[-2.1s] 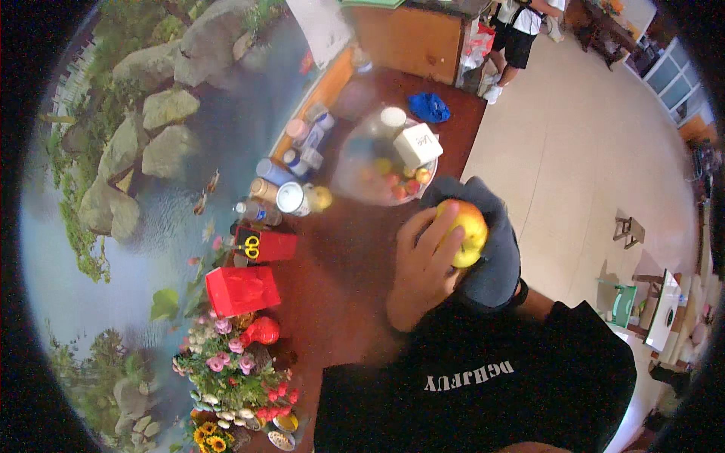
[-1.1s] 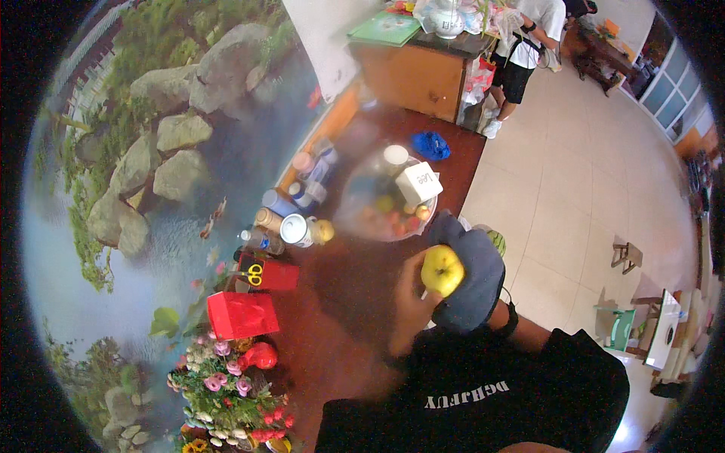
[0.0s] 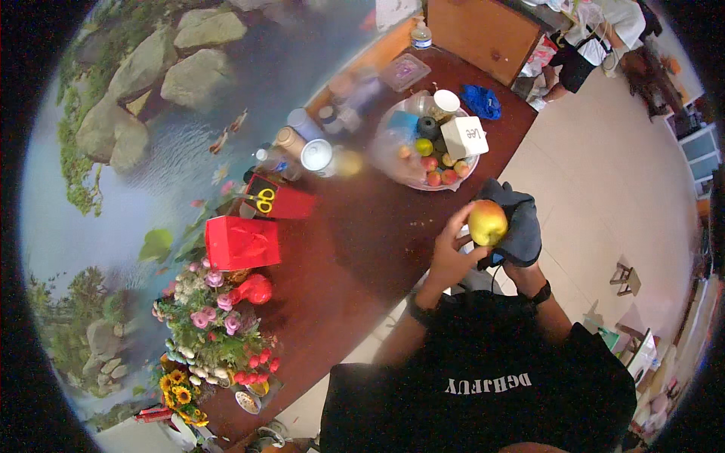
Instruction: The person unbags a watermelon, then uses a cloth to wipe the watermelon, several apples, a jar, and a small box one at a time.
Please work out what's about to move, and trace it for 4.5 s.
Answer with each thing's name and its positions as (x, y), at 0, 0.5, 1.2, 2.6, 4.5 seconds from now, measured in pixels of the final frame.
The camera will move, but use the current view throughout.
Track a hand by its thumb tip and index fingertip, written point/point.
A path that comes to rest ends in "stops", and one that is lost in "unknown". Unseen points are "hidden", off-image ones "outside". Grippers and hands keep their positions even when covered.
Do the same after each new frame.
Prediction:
yellow apple with red blush: (487, 223) (409, 158) (413, 162) stops
dark gray cloth: (518, 226) (537, 226) (537, 230) (538, 237) (530, 201)
left hand: (484, 248)/(473, 205) (419, 167)/(406, 152) (426, 167)/(407, 153) (456, 185)/(450, 176) (454, 185)/(440, 174)
right hand: (491, 225)/(502, 195) (531, 250)/(546, 223) (532, 253)/(542, 232) (531, 259)/(543, 237) (527, 221)/(533, 201)

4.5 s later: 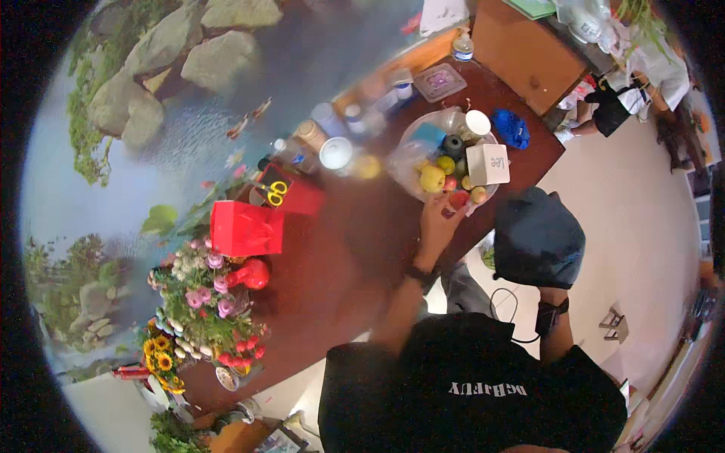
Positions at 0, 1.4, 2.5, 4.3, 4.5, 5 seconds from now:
round yellow apple: (366, 166) (360, 169) (364, 223) (449, 264) (442, 264) (456, 279)
dark gray cloth: (538, 239) (536, 247) (519, 254) (487, 275) (486, 283) (494, 290)
small clear plastic bag: hidden (354, 162) (341, 216) (439, 260) (431, 232) (431, 251)
left hand: (466, 211)/(454, 197) (380, 172)/(361, 166) (363, 225)/(339, 220) (450, 285)/(435, 245) (434, 272)/(429, 231) (458, 298)/(446, 249)
right hand: (531, 258)/(541, 239) (553, 270)/(555, 255) (504, 266)/(516, 238) (459, 259)/(458, 233) (453, 266)/(455, 231) (469, 263)/(472, 233)

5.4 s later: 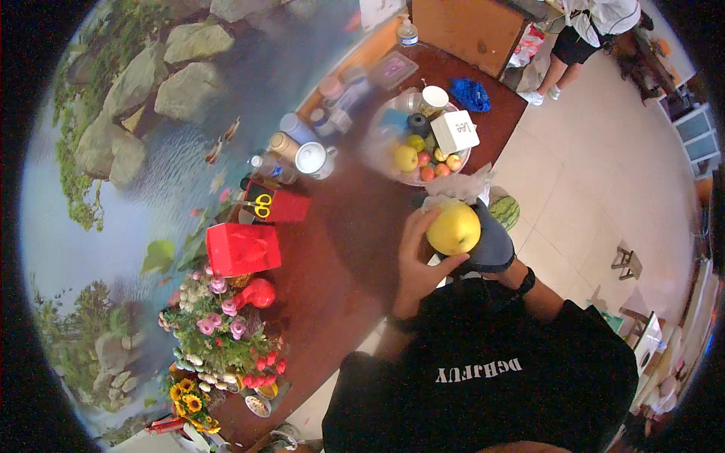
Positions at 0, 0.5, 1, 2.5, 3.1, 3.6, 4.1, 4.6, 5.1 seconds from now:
yellow apple with red blush: (406, 159) (406, 159) (406, 159) (406, 159) (406, 159) (404, 157) (396, 165) (415, 228) (440, 256)
round yellow apple: (453, 228) (444, 225) (440, 227) (346, 189) stops
dark gray cloth: (489, 240) (481, 235) (481, 228) (514, 211) (517, 214) (514, 212) (511, 209) (485, 222) (484, 249)
small clear plastic bag: (459, 189) (409, 166) hidden (348, 161) stops
left hand: (465, 254)/(436, 210) (463, 251)/(428, 210) (452, 246)/(428, 213) (354, 186)/(334, 187) (388, 172)/(371, 164) (413, 158)/(396, 146) (397, 171)/(378, 160) (427, 248)/(365, 208) (456, 278)/(378, 240)
right hand: (443, 246)/(452, 203) (445, 234)/(452, 196) (469, 229)/(467, 206) (517, 233)/(522, 207) (512, 234)/(515, 212) unknown

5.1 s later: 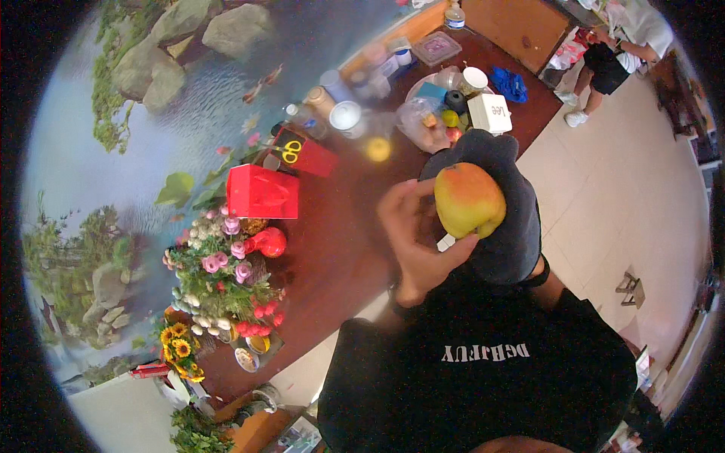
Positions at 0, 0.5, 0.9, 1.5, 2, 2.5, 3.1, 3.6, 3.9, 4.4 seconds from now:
yellow apple with red blush: (469, 200) (470, 203) (482, 203) (484, 221) (490, 211) (442, 158) (441, 130) stops
dark gray cloth: (510, 210) (513, 215) (514, 210) (514, 225) (513, 207) (551, 183) (553, 172) (508, 167) (446, 212) (370, 200)
left hand: (478, 235)/(409, 181) (471, 230)/(409, 176) (481, 235)/(457, 182) (486, 243)/(477, 196) (489, 235)/(488, 195) (442, 160)/(432, 152) (440, 134)/(424, 127) (426, 176)/(416, 170) (413, 268)/(404, 262) (372, 295)/(357, 288)
right hand: (464, 203)/(473, 152) (460, 209)/(480, 153) (478, 208)/(478, 170) (480, 242)/(482, 188) (475, 215)/(477, 181) (540, 204)/(550, 182) (550, 196)/(550, 178) (502, 182)/(493, 162) (437, 234)/(422, 220) (366, 221)/(355, 209)

